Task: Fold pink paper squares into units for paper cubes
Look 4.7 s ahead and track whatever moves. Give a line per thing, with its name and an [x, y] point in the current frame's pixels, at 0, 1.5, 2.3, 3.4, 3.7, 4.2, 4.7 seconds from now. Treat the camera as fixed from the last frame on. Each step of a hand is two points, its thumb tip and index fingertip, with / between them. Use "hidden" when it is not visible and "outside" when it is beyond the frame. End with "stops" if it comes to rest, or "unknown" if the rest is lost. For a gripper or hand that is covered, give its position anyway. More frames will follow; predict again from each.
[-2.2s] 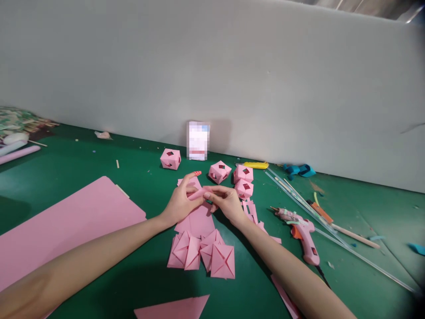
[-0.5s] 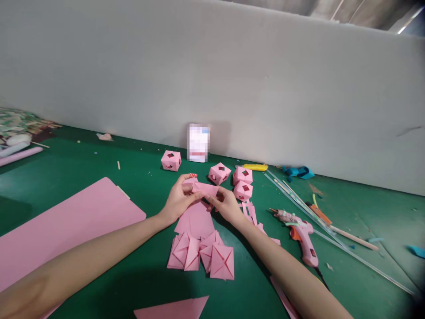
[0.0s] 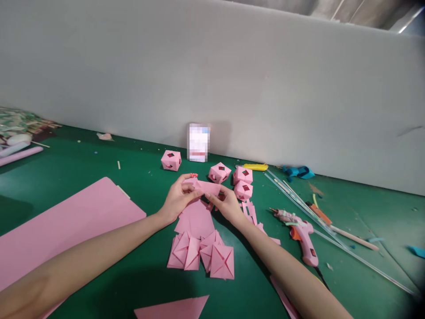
pink paper square: [207, 188] [207, 200] [204, 186] [197, 192] [200, 196] [203, 200] [206, 198]
left hand: [204, 190]/[197, 177] [204, 190]/[201, 179] [203, 187]/[200, 179] [198, 188]/[194, 180] [202, 191]/[199, 180] [201, 199]/[205, 185] [199, 196]/[200, 186]
right hand: [204, 193]/[207, 192] [209, 191]/[212, 196] [212, 188]/[212, 194] [214, 192]/[216, 193] [209, 192]/[209, 196] [208, 195]/[207, 199] [216, 190]/[216, 193]

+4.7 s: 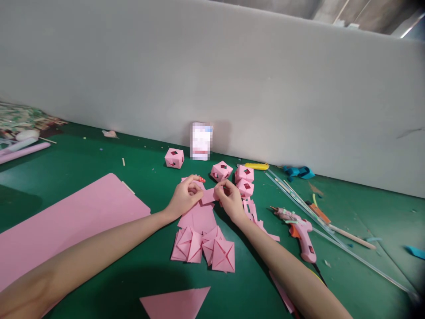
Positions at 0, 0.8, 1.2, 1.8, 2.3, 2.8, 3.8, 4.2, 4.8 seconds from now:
pink paper square: [209, 195] [206, 187] [203, 187] [203, 187] [202, 185] [205, 190] [203, 191] [208, 193] [213, 192]
left hand: [201, 193]/[202, 183] [206, 187]/[200, 175] [205, 185]/[197, 174] [206, 187]/[199, 174] [207, 186]/[199, 174] [203, 187]/[199, 174] [205, 185]/[200, 178] [210, 194]/[205, 180] [214, 200]/[208, 182]
right hand: [218, 188]/[218, 191] [213, 187]/[211, 182] [212, 187]/[207, 188] [203, 198]/[202, 194] [207, 193]/[203, 195] [216, 186]/[220, 200] [203, 209]/[204, 195] [204, 206]/[205, 191] [210, 192]/[214, 192]

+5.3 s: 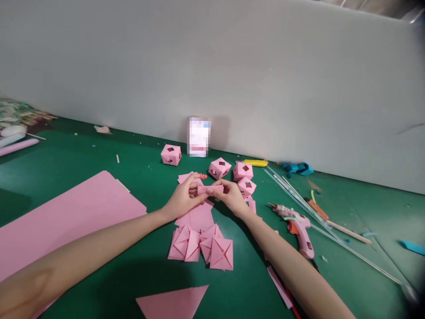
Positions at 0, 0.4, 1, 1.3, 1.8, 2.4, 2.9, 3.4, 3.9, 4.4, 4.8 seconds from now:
pink paper square: [210, 190] [210, 191] [207, 192] [205, 188] [205, 188] [202, 184] [203, 186] [204, 184] [205, 181] [205, 180] [207, 185]
left hand: [210, 195]/[206, 179] [210, 197]/[206, 179] [209, 196]/[207, 181] [207, 192]/[202, 175] [206, 191]/[201, 176] [205, 189]/[196, 173] [207, 192]/[200, 175] [207, 190]/[199, 175] [207, 190]/[200, 176] [205, 185]/[197, 172] [207, 190]/[202, 176]
right hand: [208, 190]/[211, 190] [208, 191]/[211, 191] [206, 192]/[210, 193] [204, 194]/[208, 193] [209, 191]/[211, 193] [215, 183]/[217, 184] [209, 187]/[213, 193] [209, 186]/[212, 191] [211, 183]/[213, 187] [212, 183]/[212, 185] [208, 192]/[205, 187]

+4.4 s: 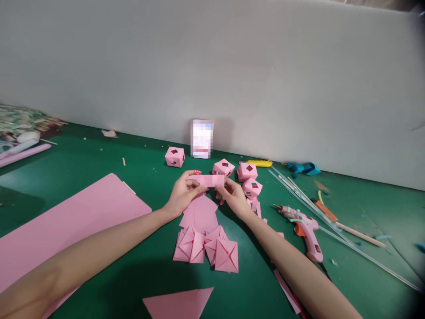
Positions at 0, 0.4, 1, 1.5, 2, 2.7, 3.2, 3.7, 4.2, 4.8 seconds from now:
pink paper square: [209, 181] [210, 186] [207, 185] [207, 184] [209, 189] [217, 183] [208, 182] [208, 184] [208, 192] [203, 187]
left hand: [208, 185]/[200, 173] [211, 191]/[206, 177] [210, 191]/[203, 178] [208, 190]/[202, 173] [208, 195]/[204, 174] [207, 189]/[201, 175] [207, 183]/[199, 173] [203, 177]/[199, 173] [208, 183]/[201, 175] [211, 190]/[206, 173]
right hand: [215, 184]/[215, 186] [211, 193]/[208, 188] [217, 188]/[219, 190] [212, 189]/[213, 191] [213, 196]/[210, 195] [221, 190]/[220, 192] [212, 187]/[212, 189] [212, 190]/[221, 199] [206, 196]/[212, 200] [206, 195]/[211, 194]

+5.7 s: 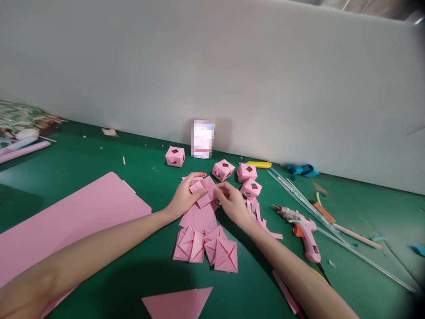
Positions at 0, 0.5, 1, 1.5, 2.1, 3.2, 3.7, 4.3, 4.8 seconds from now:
left hand: [209, 188]/[205, 176] [204, 190]/[205, 175] [206, 190]/[202, 172] [206, 191]/[201, 167] [205, 183]/[200, 171] [206, 183]/[200, 173] stops

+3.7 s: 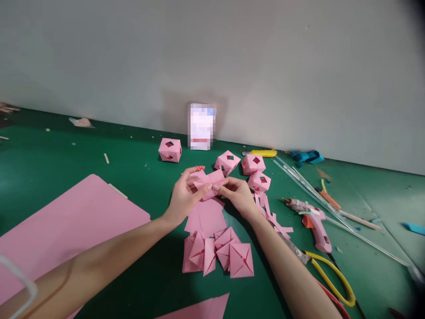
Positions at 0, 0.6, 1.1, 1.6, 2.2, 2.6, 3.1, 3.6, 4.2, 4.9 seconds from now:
pink paper square: [208, 184] [206, 183] [206, 184] [204, 184] [206, 186] [204, 184] [202, 184] [201, 183] stops
left hand: [213, 185]/[203, 170] [210, 183]/[201, 170] [211, 184]/[202, 171] [210, 185]/[201, 171] [209, 188]/[203, 172] [208, 185]/[199, 169] [207, 185]/[196, 168] [205, 182]/[194, 167] [201, 176]/[190, 167] [203, 178]/[192, 167]
right hand: [213, 188]/[219, 191] [212, 188]/[218, 191] [212, 188]/[217, 191] [214, 184]/[217, 188] [218, 184]/[222, 191] [210, 189]/[216, 197] [210, 190]/[215, 199] [212, 189]/[215, 193] [218, 183]/[215, 186] [214, 190]/[213, 188]

